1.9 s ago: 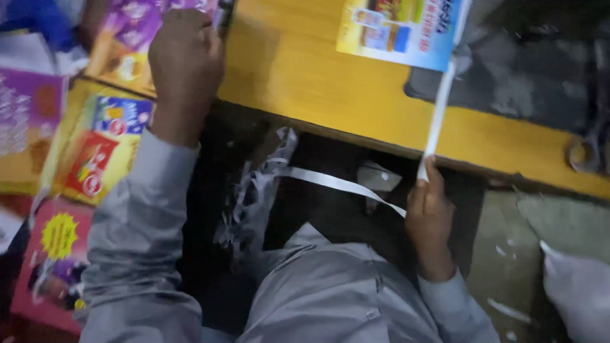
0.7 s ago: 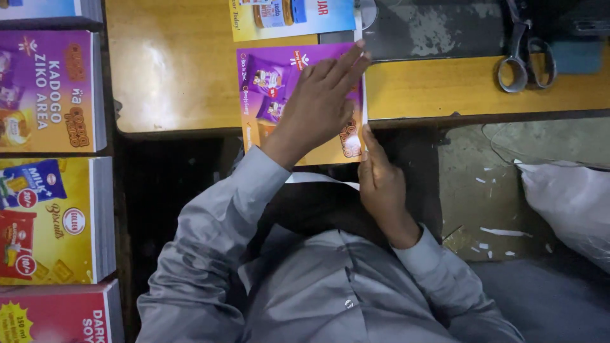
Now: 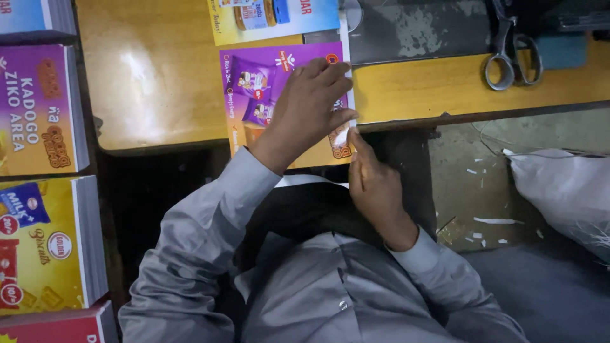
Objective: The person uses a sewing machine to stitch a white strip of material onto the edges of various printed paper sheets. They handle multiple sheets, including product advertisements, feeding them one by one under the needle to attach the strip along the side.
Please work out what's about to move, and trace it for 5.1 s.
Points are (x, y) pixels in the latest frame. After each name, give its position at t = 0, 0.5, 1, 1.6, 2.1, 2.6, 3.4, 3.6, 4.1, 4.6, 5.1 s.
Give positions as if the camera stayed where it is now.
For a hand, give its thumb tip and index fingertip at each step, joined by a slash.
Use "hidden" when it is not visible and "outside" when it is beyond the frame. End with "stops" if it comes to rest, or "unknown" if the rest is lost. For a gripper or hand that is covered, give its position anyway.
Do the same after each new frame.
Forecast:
purple and orange Kadogo advertisement sheet: (288, 105) (284, 87) (279, 62) (282, 48) (280, 29) (278, 7) (274, 4) (275, 13) stops
yellow biscuit advertisement sheet: (36, 246) (36, 246) (36, 246) (36, 246) (36, 246) (36, 246) (36, 246) (36, 246) (36, 246) (24, 238) outside
long white strip: (352, 103) (350, 90) (350, 102) (350, 94) (348, 76) (346, 61) (346, 60) (350, 83) (353, 103) (352, 113) (359, 107)
left hand: (359, 118)/(346, 90) (351, 96)/(347, 65) (347, 82)/(346, 59) (327, 86)/(341, 89) (329, 83)/(338, 82) (334, 54)/(341, 58) (331, 50)/(344, 37) (342, 62)/(351, 54) (355, 131)/(357, 111) (92, 233)/(37, 230) (25, 244)/(18, 238)
right hand: (354, 159)/(354, 133) (353, 140)/(355, 113) (353, 139)/(354, 110) (356, 145)/(349, 110) (357, 119)/(349, 90) (356, 90)/(348, 62) (354, 79)/(346, 55) (357, 122)/(354, 92) (361, 161)/(359, 133) (361, 162)/(357, 135) (365, 162)/(362, 136)

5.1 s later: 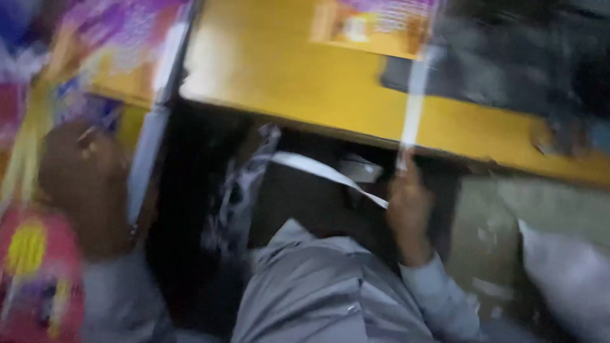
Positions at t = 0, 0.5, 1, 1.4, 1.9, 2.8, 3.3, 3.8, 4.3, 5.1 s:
yellow biscuit advertisement sheet: (57, 129) (294, 85) (324, 96) (332, 96) (354, 111) (346, 114) (343, 118) (344, 118) (344, 117) (351, 82)
long white strip: (411, 129) (415, 134) (421, 134) (419, 138) (416, 145) (403, 144) (407, 145) (406, 139) (404, 138) (410, 113)
left hand: (95, 136)/(91, 129) (345, 101)/(347, 96) (396, 120)/(385, 111) (405, 121)/(390, 120) (418, 129)/(427, 117) (394, 137)/(402, 114) (395, 136)/(404, 118) (398, 115)/(417, 102) (409, 135)/(411, 104) (413, 95)/(419, 68)
right hand: (399, 179)/(404, 155) (402, 186)/(413, 157) (409, 183)/(415, 158) (408, 184)/(415, 158) (411, 185)/(413, 160) (399, 180)/(404, 155) (401, 177)/(408, 152) (396, 181)/(402, 158) (396, 179)/(401, 157) (405, 142)/(410, 121)

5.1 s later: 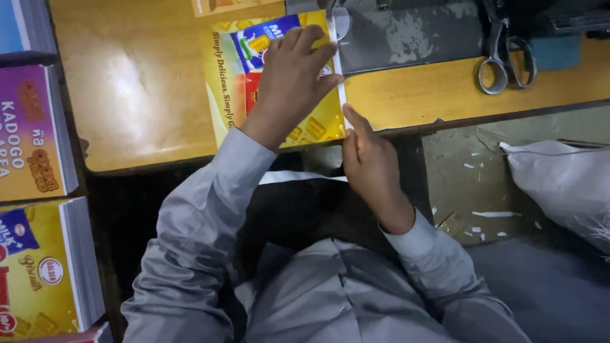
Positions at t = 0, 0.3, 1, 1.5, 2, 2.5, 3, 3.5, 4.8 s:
yellow biscuit advertisement sheet: (274, 84) (273, 74) (272, 72) (269, 54) (264, 27) (258, 17) (263, 28) stops
red soy sauce advertisement sheet: outside outside outside outside outside outside outside outside (253, 123)
long white strip: (343, 100) (342, 107) (343, 112) (342, 105) (336, 74) (334, 63) (343, 110) (343, 123) (346, 123)
left hand: (340, 78)/(335, 47) (338, 71)/(335, 62) (344, 121)/(340, 98) (336, 120)/(340, 109) (330, 82)/(334, 76) (325, 61)/(325, 54) (344, 124)/(343, 107) (109, 294)/(40, 282) (347, 89)/(316, 65)
right hand: (349, 135)/(347, 109) (349, 144)/(346, 115) (349, 164)/(347, 131) (347, 143)/(343, 114) (344, 108)/(338, 81) (339, 85)/(334, 61) (352, 164)/(349, 129) (354, 175)/(349, 147) (357, 180)/(355, 148)

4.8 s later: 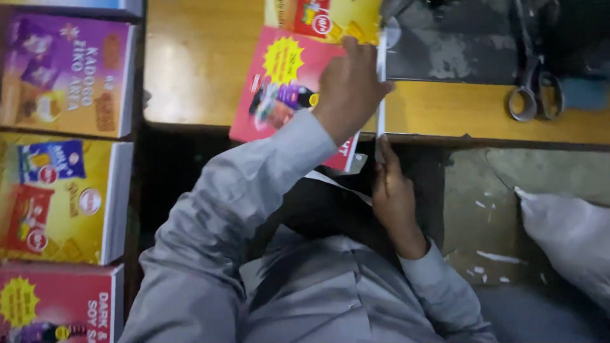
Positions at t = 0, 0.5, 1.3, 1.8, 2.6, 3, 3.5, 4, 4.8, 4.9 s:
red soy sauce advertisement sheet: (297, 100) (319, 114) (317, 110) (316, 97) (321, 70) (322, 64) (322, 49) (323, 26) (322, 37) (321, 38)
long white strip: (381, 116) (383, 129) (381, 126) (380, 107) (381, 111) (380, 112) (382, 97) (382, 72) (382, 112) (381, 115)
left hand: (388, 84)/(365, 58) (369, 120)/(370, 91) (382, 116)/(384, 89) (383, 114)/(383, 80) (390, 99)/(381, 78) (379, 102)/(381, 88) (363, 105)/(376, 102) (368, 70)/(378, 70) (390, 93)/(384, 73) (387, 100)/(385, 77)
right hand: (382, 170)/(385, 140) (388, 164)/(387, 140) (377, 170)/(380, 143) (379, 154)/(383, 129) (378, 156)/(382, 126) (380, 158)/(379, 124) (383, 138)/(381, 106) (385, 99)/(381, 77) (381, 161)/(386, 126) (381, 165)/(386, 131)

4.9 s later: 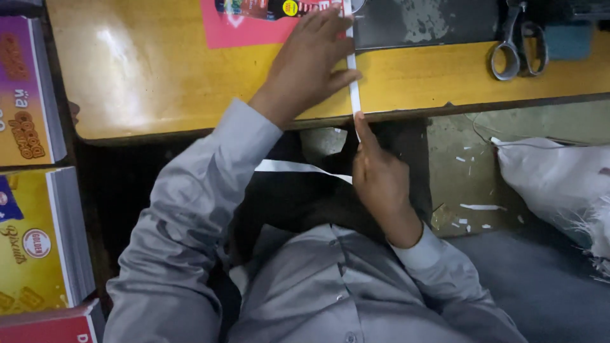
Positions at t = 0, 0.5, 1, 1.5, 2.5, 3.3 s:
red soy sauce advertisement sheet: (274, 13) (275, 1) outside outside hidden hidden
long white strip: (356, 97) (353, 81) (350, 70) (353, 84) (355, 94) (354, 97)
left hand: (360, 79)/(355, 52) (358, 93)/(354, 65) (358, 68)/(350, 42) (359, 93)/(356, 66) (362, 105)/(351, 88) (361, 105)/(351, 89)
right hand: (361, 152)/(362, 116) (360, 138)/(359, 104) (358, 119)/(357, 85) (357, 140)/(361, 106) (356, 152)/(360, 120) (356, 151)/(359, 118)

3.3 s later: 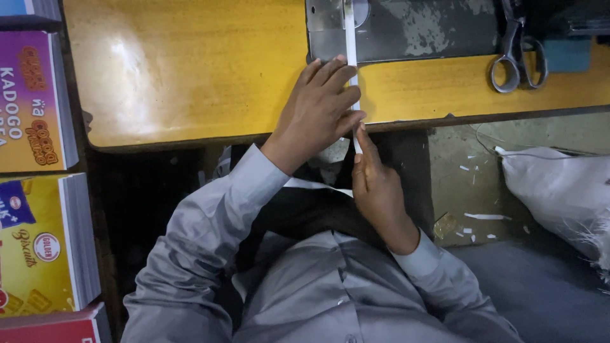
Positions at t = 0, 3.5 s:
right hand: (358, 160)/(361, 128) (509, 71)/(524, 69)

